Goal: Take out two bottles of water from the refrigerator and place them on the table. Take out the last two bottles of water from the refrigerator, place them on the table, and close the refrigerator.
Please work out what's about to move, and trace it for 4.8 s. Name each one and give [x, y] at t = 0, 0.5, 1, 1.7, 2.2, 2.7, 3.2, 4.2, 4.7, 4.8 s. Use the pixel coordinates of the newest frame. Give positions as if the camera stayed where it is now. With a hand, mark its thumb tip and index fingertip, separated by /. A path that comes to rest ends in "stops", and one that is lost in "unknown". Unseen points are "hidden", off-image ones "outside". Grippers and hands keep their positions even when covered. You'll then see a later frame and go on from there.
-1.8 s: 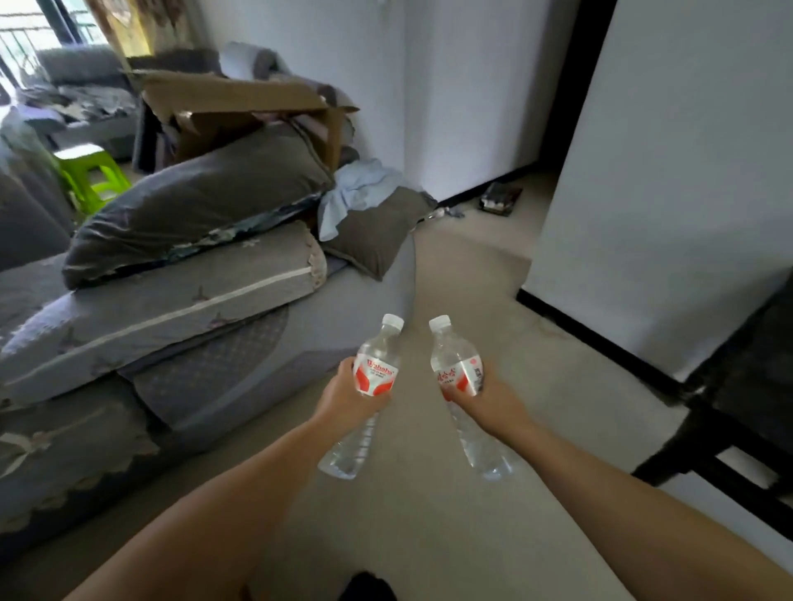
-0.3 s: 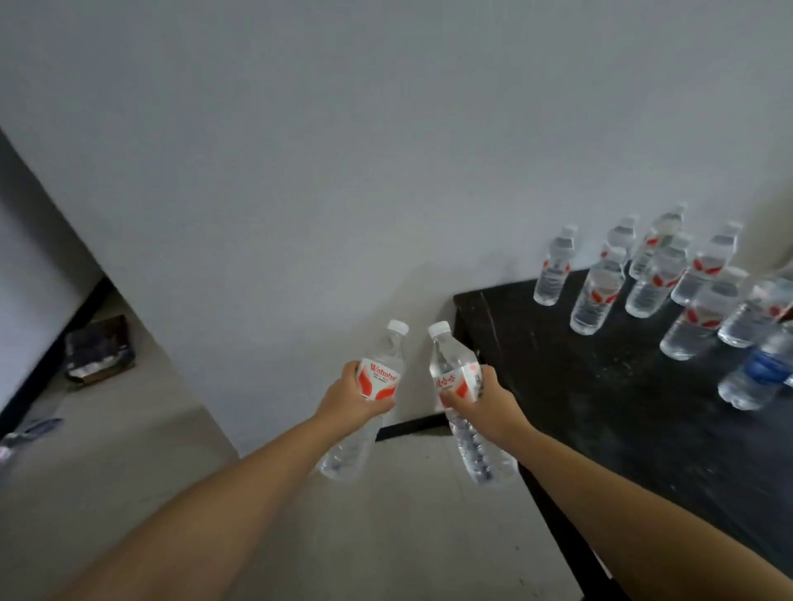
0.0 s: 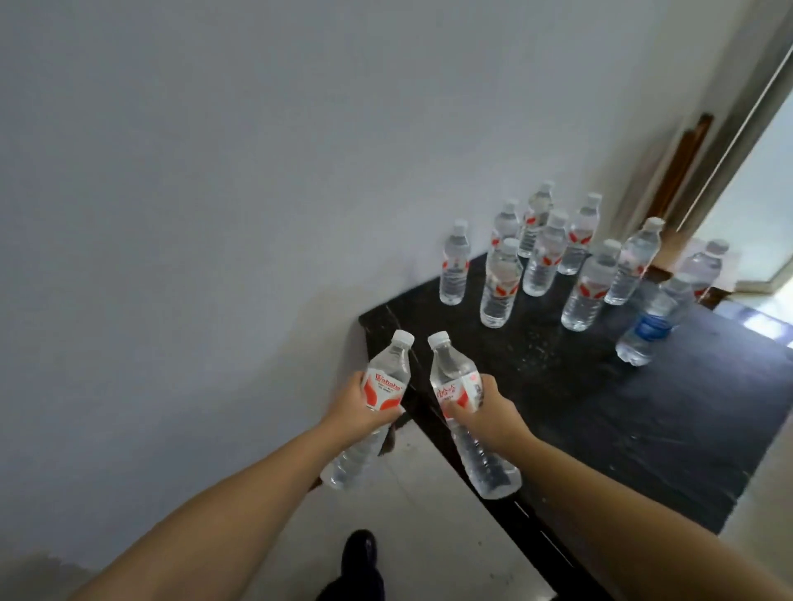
clear water bottle with red and white label: [374, 406] [481, 294] [556, 286] [560, 298] [554, 301] [554, 301] hidden hidden hidden hidden
clear water bottle with red and white label: [467, 413] [542, 304] [618, 296] [620, 316] [575, 300] [575, 300] hidden hidden hidden hidden
left hand: [402, 407]/[375, 375] [498, 323]/[492, 297] [562, 324]/[559, 295] [560, 334]/[554, 305] [455, 313]/[452, 308] [313, 299]/[308, 298] [151, 500]/[138, 503] unknown
right hand: [443, 397]/[473, 376] [541, 335]/[574, 340] [601, 340]/[639, 339] [602, 363]/[645, 365] [500, 326]/[505, 326] [368, 291]/[369, 294] [202, 427]/[196, 412] unknown

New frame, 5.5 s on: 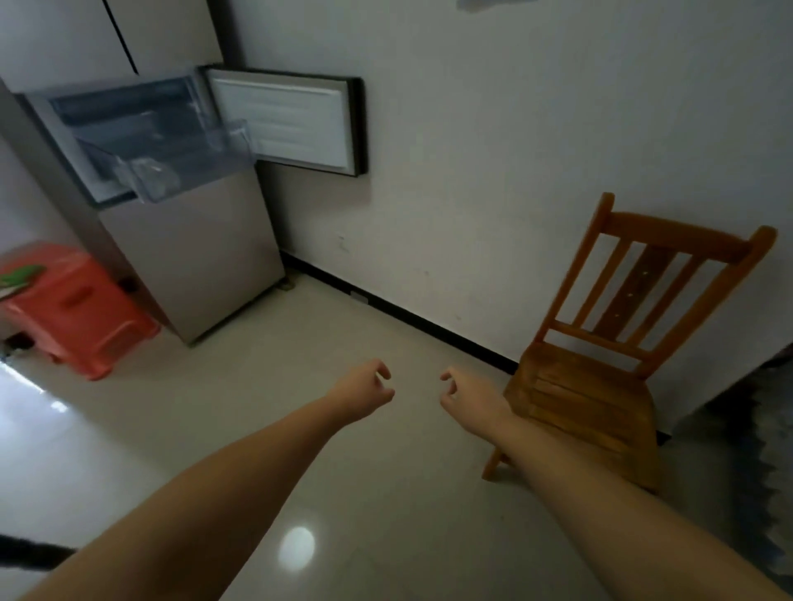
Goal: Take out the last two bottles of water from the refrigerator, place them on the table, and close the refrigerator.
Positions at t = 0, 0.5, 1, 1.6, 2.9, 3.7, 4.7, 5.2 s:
clear water bottle with red and white label: hidden hidden [145, 179] [145, 179] [134, 169] [144, 185] [148, 120] [188, 100]
clear water bottle with red and white label: hidden hidden [160, 175] [160, 175] [153, 171] [164, 174] [177, 119] [224, 111]
left hand: [392, 390]/[387, 378] [307, 299]/[302, 296] [267, 228]/[264, 228] [208, 159]/[205, 160] [140, 163]/[120, 167] [161, 181]/[129, 191] [149, 110]/[160, 127] [196, 94]/[199, 97]
right hand: [440, 390]/[439, 375] [348, 292]/[348, 286] [299, 217]/[299, 216] [225, 155]/[226, 154] [138, 160]/[144, 155] [147, 170]/[161, 156] [155, 101]/[162, 121] [206, 93]/[220, 97]

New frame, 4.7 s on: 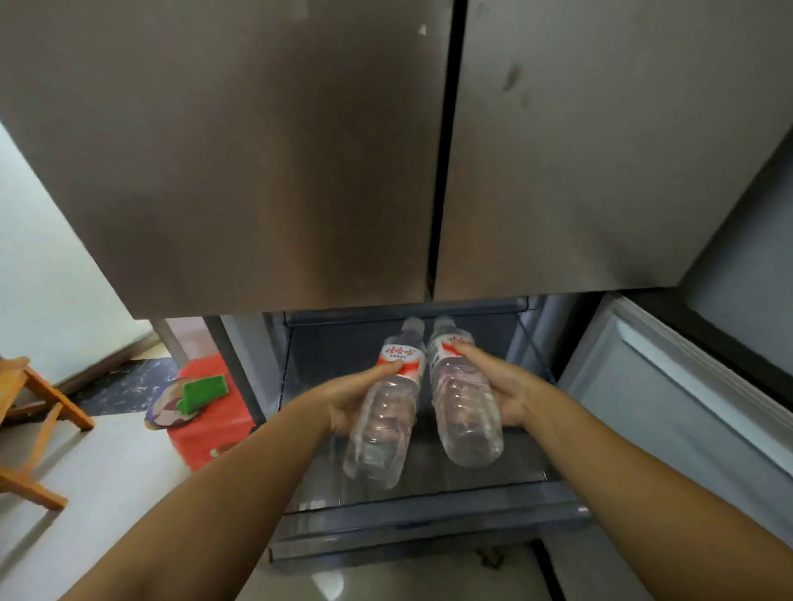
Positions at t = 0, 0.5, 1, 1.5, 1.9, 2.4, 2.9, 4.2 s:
clear water bottle with red and white label: [388, 403] [508, 458] outside hidden hidden hidden hidden hidden
clear water bottle with red and white label: [461, 394] [606, 508] outside hidden hidden hidden hidden hidden
left hand: [410, 371]/[415, 394] [548, 456]/[551, 425] outside unknown
right hand: [439, 347]/[429, 374] [585, 455]/[621, 441] outside unknown

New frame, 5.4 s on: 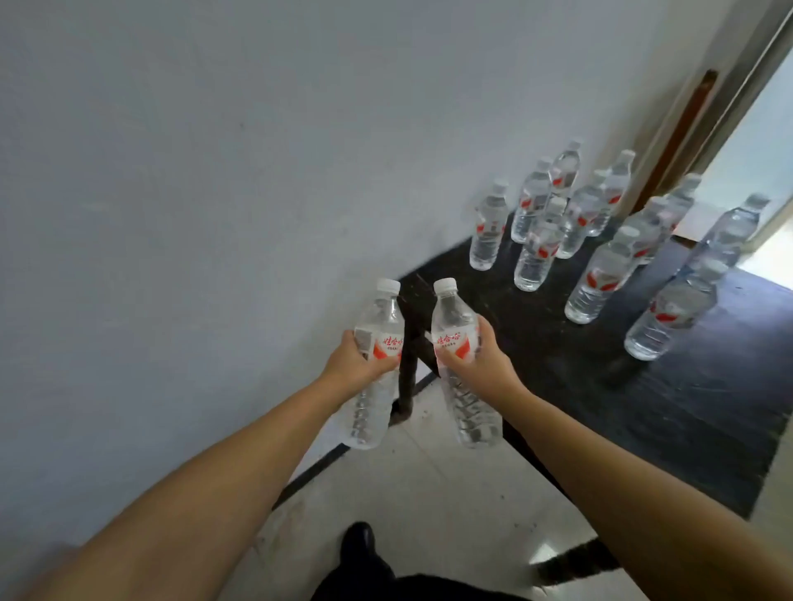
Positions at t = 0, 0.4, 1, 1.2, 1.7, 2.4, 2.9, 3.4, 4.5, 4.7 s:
clear water bottle with red and white label: [375, 364] [410, 281] [462, 248] [459, 255] [459, 258] [459, 258] [459, 258] hidden hidden hidden
clear water bottle with red and white label: [462, 363] [481, 307] [507, 271] [507, 277] [510, 278] [510, 278] hidden hidden hidden hidden
left hand: [401, 359]/[371, 337] [429, 285]/[414, 263] [472, 261]/[459, 243] [465, 268]/[455, 248] [452, 270]/[437, 248] [316, 305]/[310, 302] [235, 444]/[216, 446] outside unknown
right hand: [439, 345]/[474, 311] [462, 294]/[502, 288] [489, 270]/[522, 264] [489, 277]/[523, 270] [485, 300]/[521, 310] [371, 309]/[373, 306] [301, 373]/[288, 368] outside unknown

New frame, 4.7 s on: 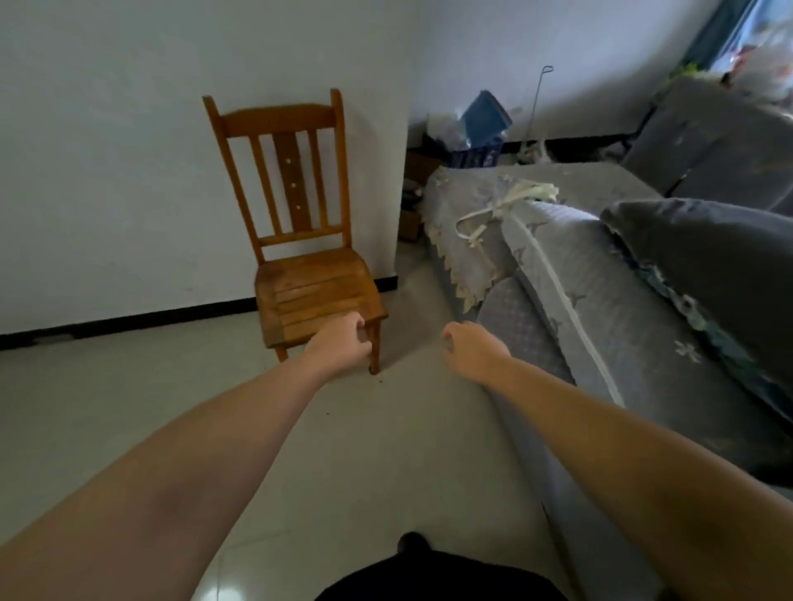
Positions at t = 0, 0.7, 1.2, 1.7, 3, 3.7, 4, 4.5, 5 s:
left hand: [374, 340]/[366, 324] [90, 356]/[73, 354] outside outside outside outside outside outside outside
right hand: [448, 347]/[445, 339] [168, 313]/[170, 316] [7, 282]/[13, 288] outside outside outside outside outside outside

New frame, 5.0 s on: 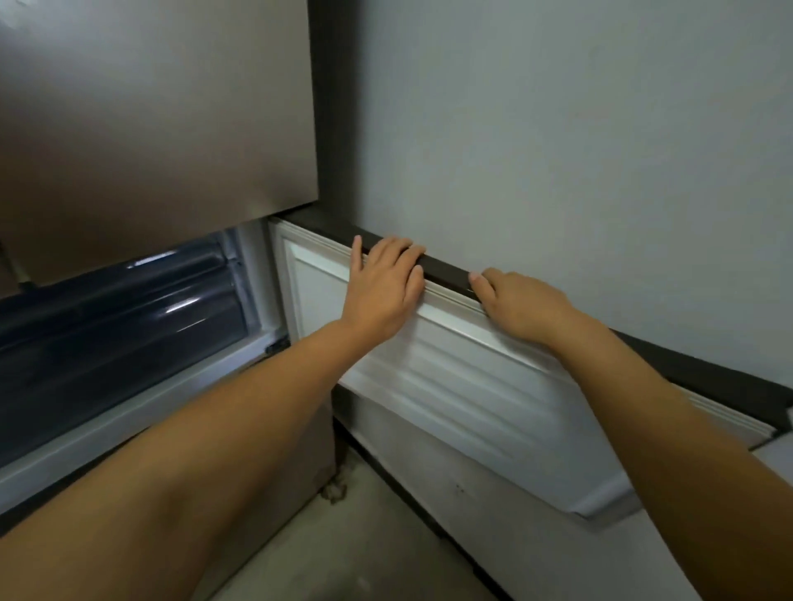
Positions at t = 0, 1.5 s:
refrigerator middle compartment door: [483, 372] [126, 429]
left hand: [417, 264]/[421, 248] outside
right hand: [470, 272]/[478, 285] [112, 425]/[72, 343]

